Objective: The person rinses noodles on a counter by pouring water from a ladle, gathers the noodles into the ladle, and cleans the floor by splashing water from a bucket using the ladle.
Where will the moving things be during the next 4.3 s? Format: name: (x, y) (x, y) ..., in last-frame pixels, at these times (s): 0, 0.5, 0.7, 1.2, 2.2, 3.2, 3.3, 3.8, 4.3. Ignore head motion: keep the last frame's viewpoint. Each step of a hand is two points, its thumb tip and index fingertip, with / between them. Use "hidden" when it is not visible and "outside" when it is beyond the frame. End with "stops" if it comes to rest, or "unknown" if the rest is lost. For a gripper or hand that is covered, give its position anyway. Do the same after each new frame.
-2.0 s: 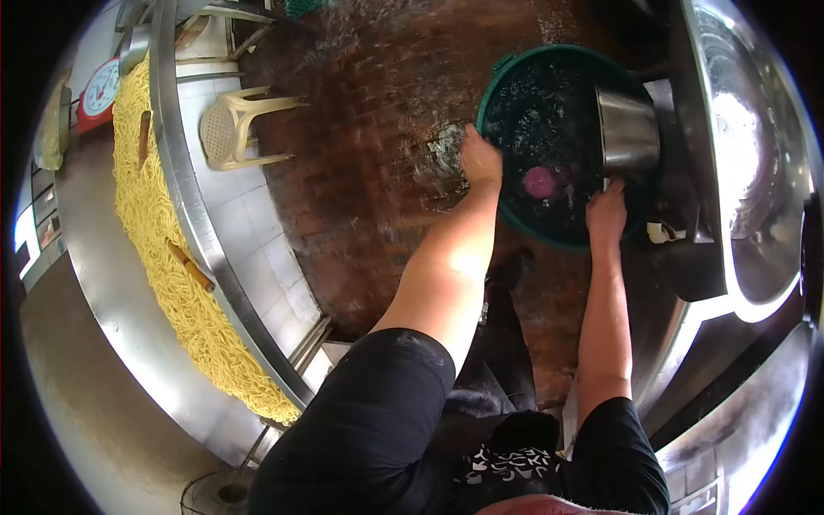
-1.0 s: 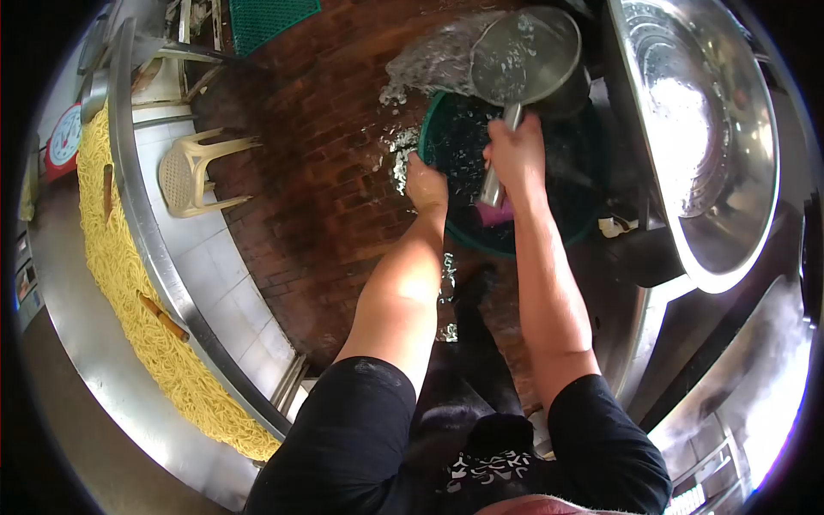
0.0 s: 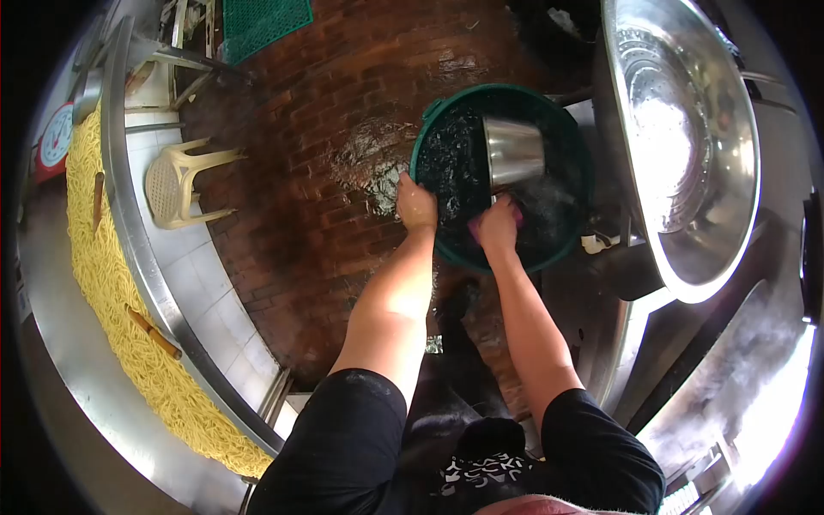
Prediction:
steel ladle with long handle: (512, 152) (464, 159) (469, 159) (388, 106) (509, 143) (487, 140) (490, 135) (464, 45) (494, 70)
right hand: (484, 214)/(503, 195) (488, 206)/(495, 194) (493, 216)/(502, 204) (423, 156)/(437, 162) (516, 206)/(531, 189) (494, 198)/(500, 190) (495, 201)/(500, 197) (487, 86)/(481, 86) (510, 149)/(498, 133)

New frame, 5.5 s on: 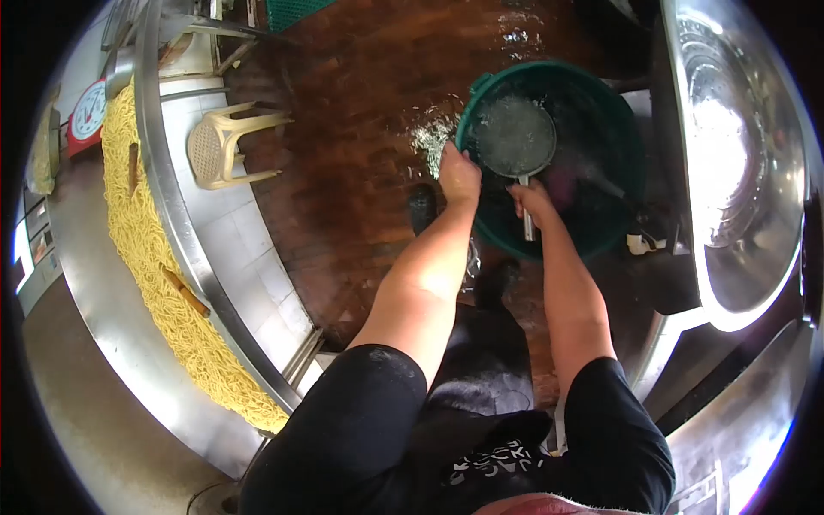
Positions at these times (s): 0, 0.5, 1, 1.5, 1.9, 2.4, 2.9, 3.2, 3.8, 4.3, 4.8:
steel ladle with long handle: (515, 138) (506, 122) (345, 28) (585, 139) (553, 128) (546, 132) (552, 92) (428, 17) outside hidden (542, 57)
left hand: (466, 152)/(456, 149) (429, 108)/(440, 115) (351, 44)/(362, 52) (491, 100)/(481, 66) (485, 101)/(482, 64) (486, 100)/(482, 63) (455, 75)/(450, 45) (338, 60)/(324, 42) (288, 97)/(271, 82) (300, 88)/(283, 72) (332, 140)/(323, 117)
right hand: (509, 187)/(514, 187) (487, 203)/(498, 193) (370, 104)/(377, 88) (543, 188)/(568, 186) (527, 162)/(535, 166) (551, 181)/(559, 176) (543, 157)/(561, 155) (438, 60)/(456, 58) outside outside (504, 114)/(532, 113)

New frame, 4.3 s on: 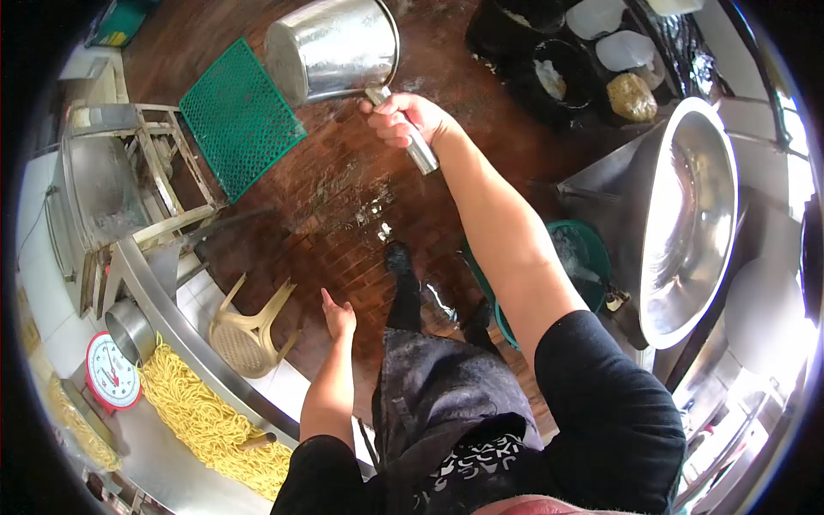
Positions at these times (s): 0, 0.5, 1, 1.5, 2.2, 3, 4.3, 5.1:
steel ladle with long handle: (335, 51) (553, 266) (540, 262) (521, 259) (524, 226) (548, 92) (533, 249) (424, 289)
left hand: (347, 302)/(320, 289) (417, 349)/(393, 330) (442, 379)/(415, 358) (442, 374)/(414, 355) (432, 361)/(405, 343) (426, 355)/(398, 337) (445, 374)/(419, 361) (424, 377)/(400, 364)
right hand: (382, 113)/(375, 114) (546, 325)/(554, 306) (530, 296)/(537, 288) (524, 293)/(529, 285) (528, 287)/(528, 282) (554, 74)/(540, 68) (531, 284)/(534, 280) (452, 342)/(458, 328)

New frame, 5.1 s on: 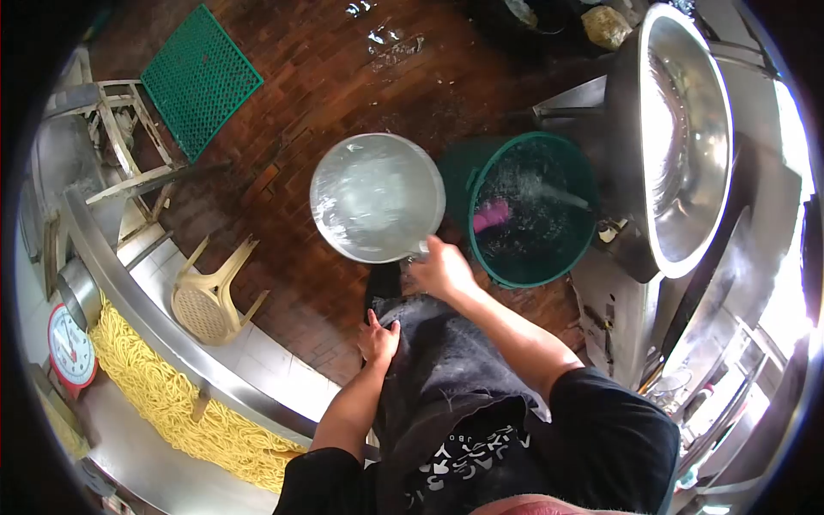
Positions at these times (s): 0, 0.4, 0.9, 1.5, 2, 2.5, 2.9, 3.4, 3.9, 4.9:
steel ladle with long handle: (377, 198) (292, 165) (389, 109) (533, 184) (493, 174) (541, 196) (438, 156) (502, 46) (548, 185) (505, 180)
left hand: (395, 322)/(367, 310) (392, 322)/(364, 309) (399, 322)/(371, 308) (414, 323)/(385, 311) (418, 328)/(390, 317) (415, 324)/(386, 312) (406, 318)/(377, 306) (400, 315)/(372, 303) (403, 312)/(375, 301) (409, 320)/(383, 309)
right hand: (416, 263)/(423, 246) (314, 205)/(318, 202) (431, 186)/(422, 180) (526, 228)/(533, 221) (498, 201)/(501, 203) (538, 249)/(546, 236) (457, 228)/(460, 221) (502, 105)/(496, 99) (541, 246)/(543, 236) (499, 219)/(503, 211)

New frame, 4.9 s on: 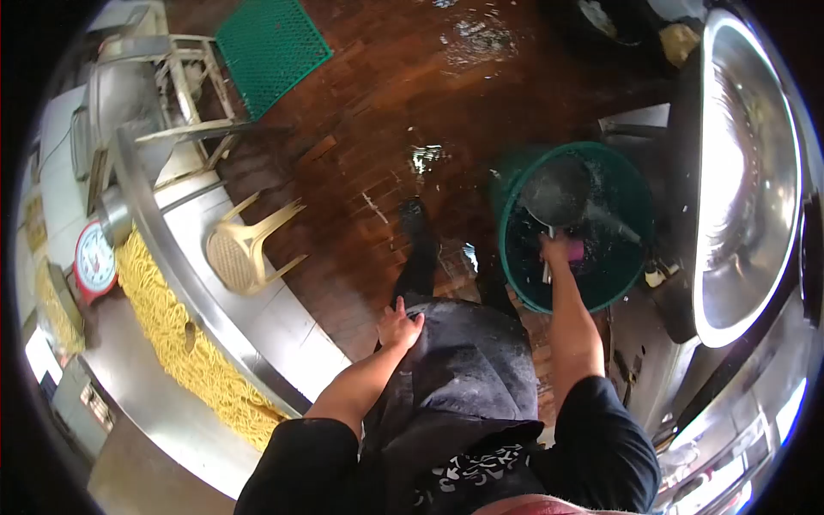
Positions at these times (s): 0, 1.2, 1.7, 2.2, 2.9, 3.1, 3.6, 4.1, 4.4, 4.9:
steel ladle with long handle: (556, 193) (533, 44) (296, 193) (223, 32) (590, 213) (583, 206) (540, 191) (543, 196) (567, 217) (424, 150)
left hand: (420, 317)/(397, 298) (415, 312)/(392, 295) (409, 308)/(385, 292) (408, 307)/(386, 290) (422, 311)/(399, 292) (427, 313)/(404, 294) (426, 320)/(403, 304) (423, 320)/(401, 304) (417, 323)/(394, 306) (156, 240)/(130, 230)
right hand: (540, 234)/(548, 227) (522, 133)/(542, 119) (320, 214)/(322, 215) (301, 44)/(267, 63) (574, 269)/(583, 260) (560, 249)/(573, 242) (535, 231)/(541, 225) (545, 239)/(553, 229) (570, 273)/(581, 259) (461, 248)/(470, 217)

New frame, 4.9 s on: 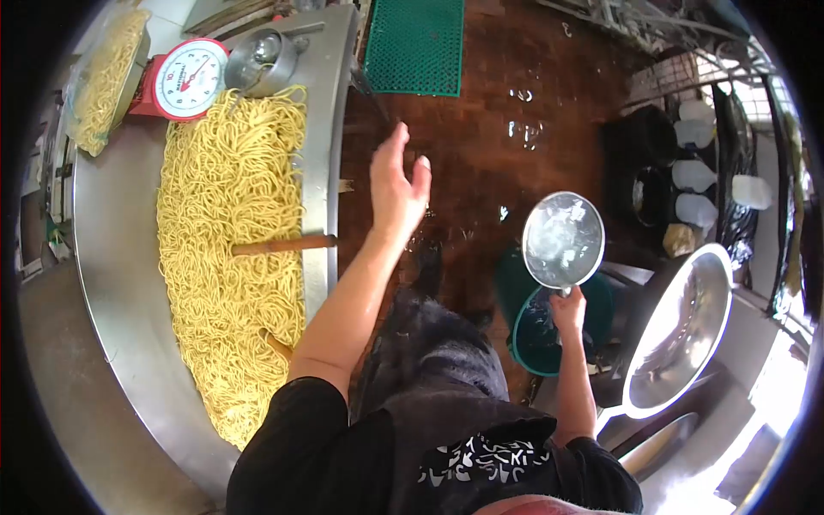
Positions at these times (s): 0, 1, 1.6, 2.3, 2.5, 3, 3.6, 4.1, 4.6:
steel ladle with long handle: (563, 241) (356, 137) (349, 133) (353, 145) (354, 119) (401, 142) (573, 315) (537, 292) (574, 304)
left hand: (422, 163)/(402, 130) (337, 125)/(329, 102) (336, 141)/(330, 114) (337, 138)/(327, 113) (337, 134)/(327, 111) (340, 111)/(334, 88) (342, 121)/(338, 86) stops
right hand: (555, 294)/(563, 282) (371, 153)/(370, 156) (337, 156)/(339, 153) (353, 140)/(353, 145) (351, 117)/(351, 123) (428, 165)/(429, 165) (554, 329)/(552, 332) (517, 303)/(518, 306) (550, 334)/(551, 335)

